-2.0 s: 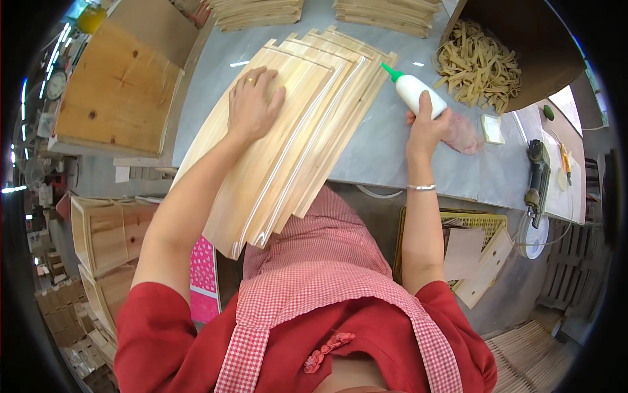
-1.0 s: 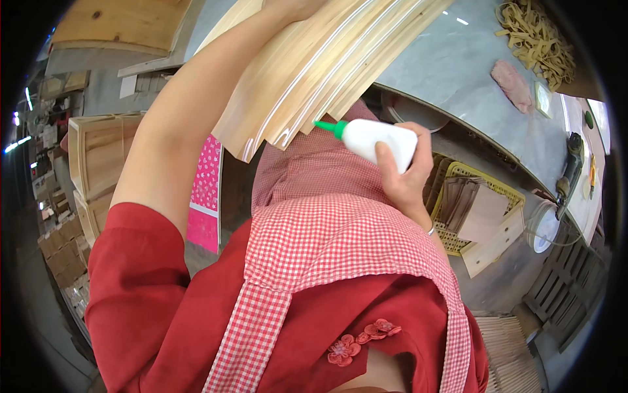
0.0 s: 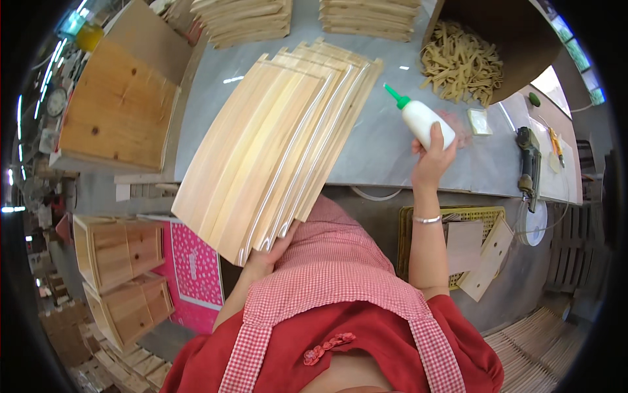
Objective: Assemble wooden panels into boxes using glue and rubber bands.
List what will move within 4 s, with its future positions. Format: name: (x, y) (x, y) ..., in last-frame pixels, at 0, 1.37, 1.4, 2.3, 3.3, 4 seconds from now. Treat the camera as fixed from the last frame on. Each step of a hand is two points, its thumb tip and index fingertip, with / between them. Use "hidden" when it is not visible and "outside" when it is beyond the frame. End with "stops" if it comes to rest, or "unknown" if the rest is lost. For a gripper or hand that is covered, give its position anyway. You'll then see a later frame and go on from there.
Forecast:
white glue bottle with green nozzle: (424, 121) (344, 219) (344, 219) (487, 155) stops
tapered wooden panel: (245, 157) (225, 171) (224, 173) (247, 155) (179, 166) (171, 153)
tapered wooden panel: (299, 147) (270, 161) (268, 163) (299, 146) (270, 141) outside
tapered wooden panel: (319, 145) (298, 148) (296, 149) (317, 137) (330, 111) (330, 111)
tapered wooden panel: (336, 140) (317, 150) (316, 151) (348, 134) (338, 133) (338, 133)
left hand: (258, 213)/(274, 204) (241, 204)/(266, 191) (240, 203)/(266, 190) (235, 216)/(251, 202) (158, 245)/(165, 211) (169, 260)/(175, 218)
right hand: (438, 124)/(437, 125) (351, 216)/(365, 194) (347, 222)/(360, 199) (488, 162)/(500, 164) (237, 213)/(227, 183) outside

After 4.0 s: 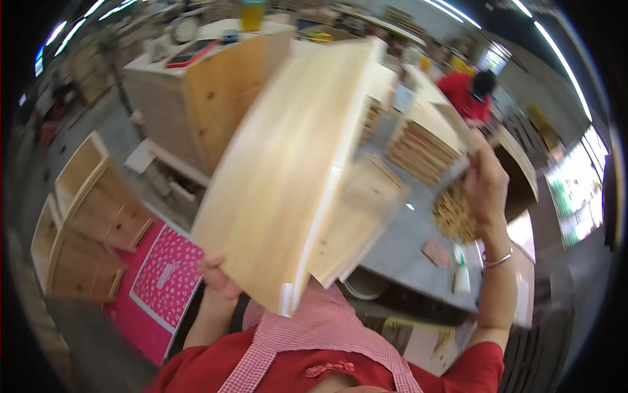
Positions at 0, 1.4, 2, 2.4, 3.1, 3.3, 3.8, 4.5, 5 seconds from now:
tapered wooden panel: (285, 177) (276, 215) (280, 193) (283, 190) (311, 189) (310, 194) (285, 175) (291, 170) (291, 167)
tapered wooden panel: (442, 113) (444, 145) stops
small square plywood sheet: (422, 346) (422, 346) (422, 346) (422, 346) (422, 346) (422, 346) (422, 346) (415, 346) (462, 342)
left hand: (215, 255)/(240, 225) (222, 288)/(239, 256) (231, 256)/(244, 226) (264, 248)/(263, 222) (293, 258)/(293, 247) (291, 263)/(287, 255) (267, 236)/(258, 228) (273, 224)/(265, 207) (269, 214)/(266, 206)
right hand: (476, 163)/(475, 137) (251, 238)/(256, 206) (337, 272)/(337, 249) (335, 277)/(334, 252) (331, 283)/(330, 258) (327, 286)/(328, 260) (433, 249)/(438, 247) (394, 357)/(403, 354) (458, 359)/(460, 358)

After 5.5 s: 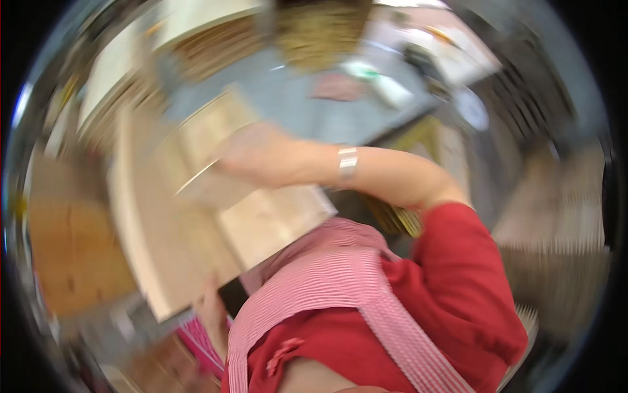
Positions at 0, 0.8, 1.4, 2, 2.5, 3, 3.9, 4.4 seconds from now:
tapered wooden panel: (167, 221) (174, 215) (178, 213) (184, 206) (177, 201) (176, 192) (190, 200) (203, 202)
tapered wooden panel: (211, 17) (211, 17) (211, 17) (211, 17) (211, 17) outside (327, 87) (284, 120)
small square plywood sheet: (216, 185) (183, 95) (185, 96) (182, 98) (178, 94) (183, 91) stops
left hand: (209, 275)/(218, 287) (225, 278)/(219, 271) (231, 277)/(226, 272) (243, 274)/(234, 271) (238, 268)/(225, 260) (221, 299)/(184, 282) (142, 90)/(136, 89) (158, 88)/(156, 91)
right hand: (238, 169)/(229, 162) (201, 74)/(199, 68) (192, 80)/(186, 69) (187, 81)/(184, 72) (178, 63)/(188, 46) (204, 12)/(210, 16) (376, 158)/(393, 130) (340, 173)/(340, 156)

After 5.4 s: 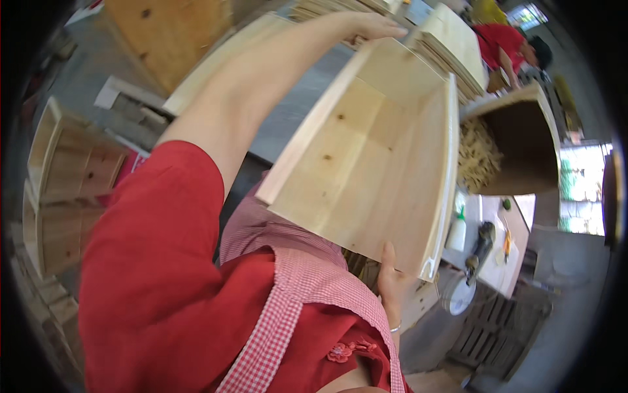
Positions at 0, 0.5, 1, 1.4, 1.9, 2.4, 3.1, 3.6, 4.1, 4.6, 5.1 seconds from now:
tapered wooden panel: (314, 128) (315, 125) (315, 125) (313, 130) (311, 137) (280, 186) (268, 184) (274, 202) (269, 199) hidden hidden
tapered wooden panel: (417, 182) (417, 183) (362, 297) (362, 297) (362, 297) (362, 297) (388, 289) (401, 284) (395, 268) hidden hidden
tapered wooden panel: (221, 64) (241, 76) (234, 19) (462, 108) (411, 139) (390, 138) (392, 157) (391, 158) (389, 149) (372, 136) (359, 141)
tapered wooden panel: (334, 157) (334, 157) (334, 157) (334, 157) (334, 157) (334, 157) (306, 194) (314, 207) (310, 212) (303, 223) hidden
left hand: (396, 33)/(386, 28) (194, 114)/(207, 123) (218, 69)/(215, 46) (401, 216)/(424, 188) (294, 212)/(293, 139) (280, 195)/(294, 145) (265, 174)/(285, 139) (264, 181)/(281, 147) (255, 181)/(277, 147) (359, 67)/(356, 53) (347, 68)/(348, 49)
right hand: (386, 250)/(396, 242) (455, 255)/(456, 238) (471, 268)/(489, 257) (458, 259)/(478, 225) (429, 237)/(433, 210) (409, 233)/(411, 206) (388, 218)/(397, 209) (398, 263)/(441, 243) (434, 267)/(446, 232) (451, 159)/(449, 138) (452, 149)/(455, 144)

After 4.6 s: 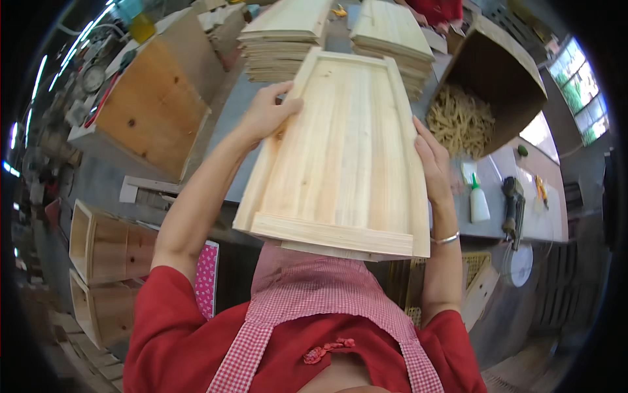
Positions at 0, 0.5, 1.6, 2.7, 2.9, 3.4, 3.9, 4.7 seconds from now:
tapered wooden panel: hidden hidden (256, 226) (259, 226) (264, 237) (264, 237) (260, 234) (266, 217)
tapered wooden panel: hidden hidden (383, 248) (389, 246) (394, 249) (394, 249) (394, 251) (399, 221)
tapered wooden panel: (343, 152) (340, 159) (334, 150) (342, 148) (366, 132) (366, 132) (337, 181) (346, 141)
tapered wooden panel: (329, 253) hidden (318, 241) (325, 236) (326, 240) (326, 240) (324, 247) (315, 229)
tan rubber band: hidden hidden (474, 94) (442, 90) (327, 166) (332, 182) (337, 182) (352, 152)
left hand: (301, 101)/(298, 90) (292, 107)/(290, 90) (294, 100)/(295, 85) (302, 93)/(293, 60) (337, 183)/(338, 128) (213, 224)/(191, 215) (246, 239)/(253, 230) (221, 209)/(225, 197)
right hand: (417, 136)/(410, 118) (437, 127)/(438, 121) (486, 88)/(485, 91) (461, 94)/(463, 93) (368, 188)/(379, 180) (481, 223)/(484, 233) (413, 257)/(409, 247) (400, 198)/(404, 180)

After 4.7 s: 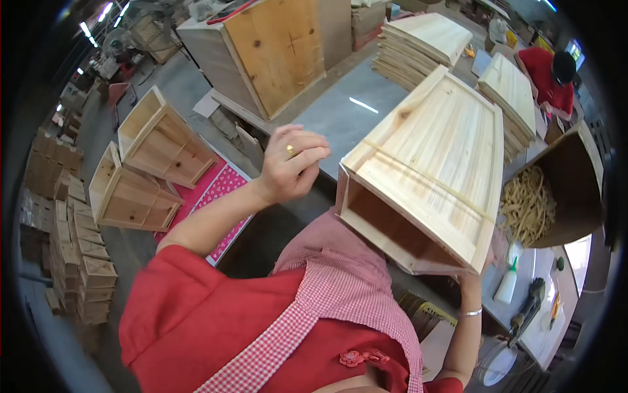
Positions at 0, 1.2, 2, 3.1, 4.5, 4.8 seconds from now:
tapered wooden panel: (342, 192) (346, 200) (355, 181) (350, 190) stops
tapered wooden panel: (440, 262) hidden (432, 246) (444, 257) stops
tapered wooden panel: (378, 226) (364, 210) (376, 215) (422, 247) stops
tan rubber band: (432, 181) (460, 150) (447, 113) (458, 123) stops
pink cloth rag: (498, 246) hidden hidden (490, 248) (346, 213) (346, 250)
left hand: (314, 161)/(326, 152) (452, 286)/(472, 273) (361, 189)/(358, 127) (338, 249)/(345, 247) (332, 195)/(360, 182) (319, 247)/(364, 236)
right hand: (455, 241)/(466, 228) (519, 188)/(519, 185) (438, 122)/(431, 105) (497, 242)/(502, 239) (329, 236)/(334, 196) (337, 253)/(337, 223)

